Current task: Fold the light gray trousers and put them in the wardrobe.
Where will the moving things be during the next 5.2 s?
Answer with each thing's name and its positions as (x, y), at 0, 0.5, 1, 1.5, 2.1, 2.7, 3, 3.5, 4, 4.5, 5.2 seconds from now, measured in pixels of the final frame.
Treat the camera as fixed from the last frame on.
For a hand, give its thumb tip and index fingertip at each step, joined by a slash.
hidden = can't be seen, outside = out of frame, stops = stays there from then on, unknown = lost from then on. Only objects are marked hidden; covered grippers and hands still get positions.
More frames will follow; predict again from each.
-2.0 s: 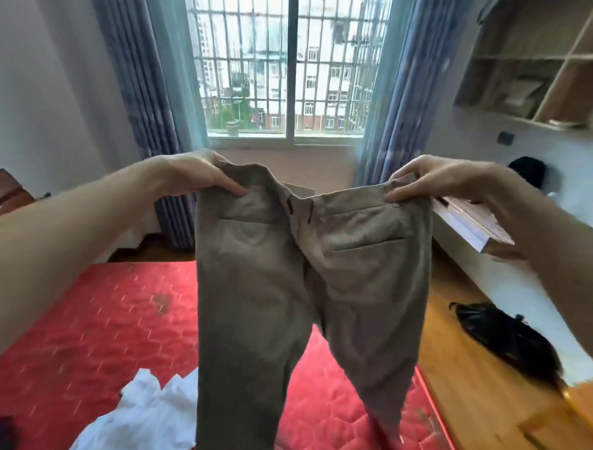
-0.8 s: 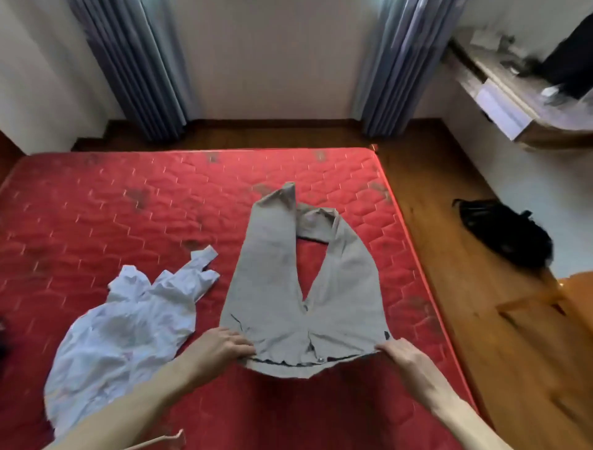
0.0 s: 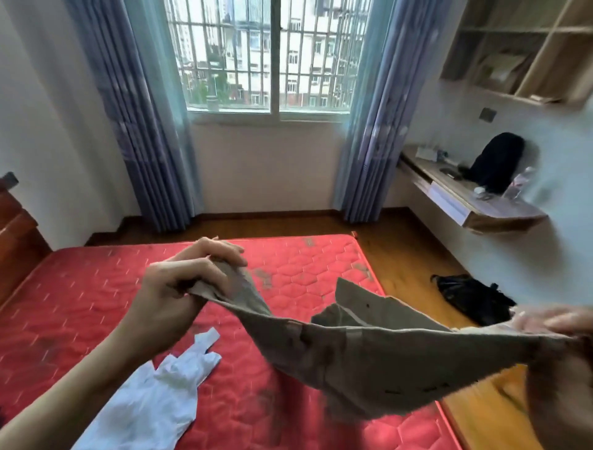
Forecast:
light gray trousers: (361, 357) (348, 356) (339, 357) (341, 299) (340, 190) (273, 135) (281, 125) (286, 313) (296, 383) (299, 391) (301, 398)
left hand: (227, 284)/(230, 295) (340, 259)/(341, 247) (343, 245)/(326, 247) (309, 194)/(298, 194) outside outside (255, 52)/(246, 49) (268, 356)/(261, 352) outside outside outside
right hand: (497, 303)/(482, 294) (348, 218)/(346, 209) (344, 214)/(356, 183) (381, 245)/(402, 207) (381, 29)/(359, 24) (305, 5)/(320, 10) (316, 66)/(311, 61) (311, 357)/(302, 357) outside outside/(310, 446) outside

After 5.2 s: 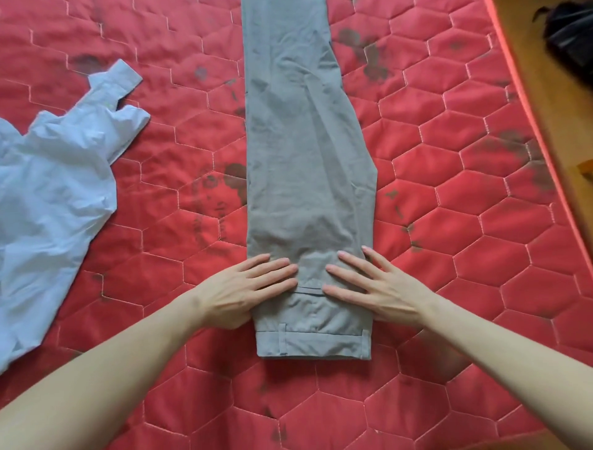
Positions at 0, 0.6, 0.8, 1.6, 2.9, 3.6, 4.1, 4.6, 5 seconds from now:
light gray trousers: (308, 176) (308, 179) (307, 167) (298, 140) (303, 151) (309, 138) (300, 133) stops
left hand: (251, 300)/(292, 273) (267, 297)/(283, 279) (259, 259)/(244, 289) (253, 226)/(245, 226) (252, 256)/(277, 219) (257, 192)/(273, 204) (268, 198)/(268, 220) (309, 223)/(294, 184) (291, 254)/(297, 192)
right hand: (362, 297)/(328, 280) (356, 292)/(341, 279) (356, 259)/(353, 268) (310, 234)/(313, 207) (361, 242)/(337, 208) (375, 193)/(367, 210) (363, 173)/(368, 192) (335, 193)/(338, 159) (342, 243)/(337, 188)

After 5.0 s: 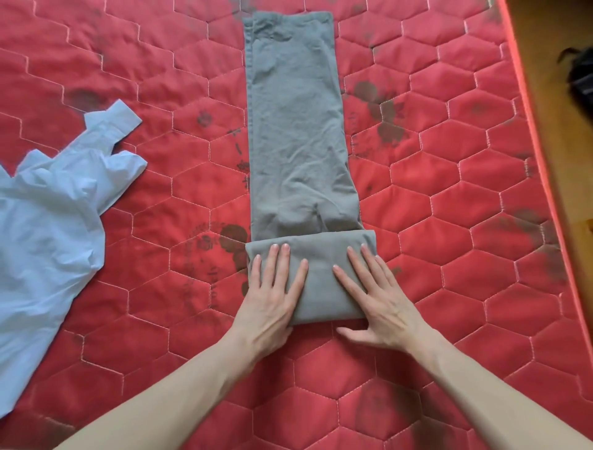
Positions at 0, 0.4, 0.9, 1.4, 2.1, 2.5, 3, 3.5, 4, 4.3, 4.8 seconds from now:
light gray trousers: (301, 199) (303, 230) (301, 254) (295, 231) (296, 229) (299, 273) (297, 275) (302, 291) (312, 305) stops
left hand: (284, 328)/(296, 262) (296, 347)/(301, 292) (257, 275)/(251, 281) (235, 232)/(235, 259) (253, 321)/(276, 265) (236, 307)/(237, 274) (259, 289)/(237, 256) (263, 299)/(244, 280) (262, 301)/(255, 285) (265, 312)/(258, 270) (332, 310)/(322, 279)
right hand: (338, 324)/(338, 265) (374, 347)/(350, 295) (374, 270)/(378, 264) (356, 215)/(368, 214) (352, 306)/(337, 248) (369, 297)/(376, 270) (342, 289)/(361, 265) (363, 280)/(360, 277) (350, 322)/(369, 310) (331, 343)/(343, 310) (371, 248)/(404, 237)

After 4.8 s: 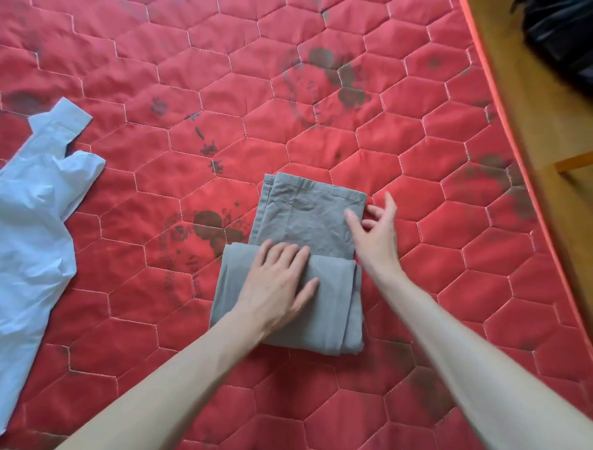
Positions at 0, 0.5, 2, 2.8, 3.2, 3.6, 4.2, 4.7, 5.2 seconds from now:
light gray trousers: (296, 276) (297, 275) (302, 242) (297, 246) (293, 245) (290, 251) (247, 248) hidden hidden
left hand: (315, 279)/(302, 252) (331, 280)/(316, 265) (266, 245)/(243, 229) (272, 250)/(253, 244) (264, 233)/(258, 245) (255, 243)/(251, 240) (127, 228)/(137, 220) unknown
right hand: (345, 213)/(377, 198) (331, 192)/(336, 189) (351, 221)/(360, 224) (342, 215)/(363, 217) (337, 209)/(349, 204) (328, 227)/(352, 199) (326, 201)/(406, 88) unknown

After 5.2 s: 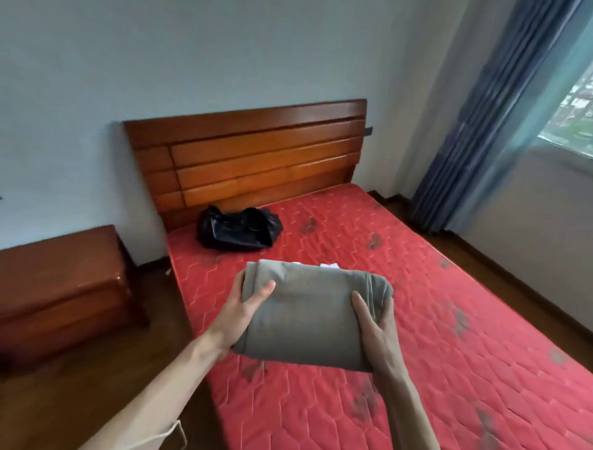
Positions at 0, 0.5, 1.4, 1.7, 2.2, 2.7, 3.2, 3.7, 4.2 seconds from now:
light gray trousers: (312, 315) (77, 246) outside outside outside outside outside outside outside
left hand: (275, 282)/(266, 269) (2, 232)/(3, 224) outside outside outside outside outside outside outside
right hand: (355, 295)/(368, 277) (129, 200)/(149, 177) outside outside outside outside outside outside outside

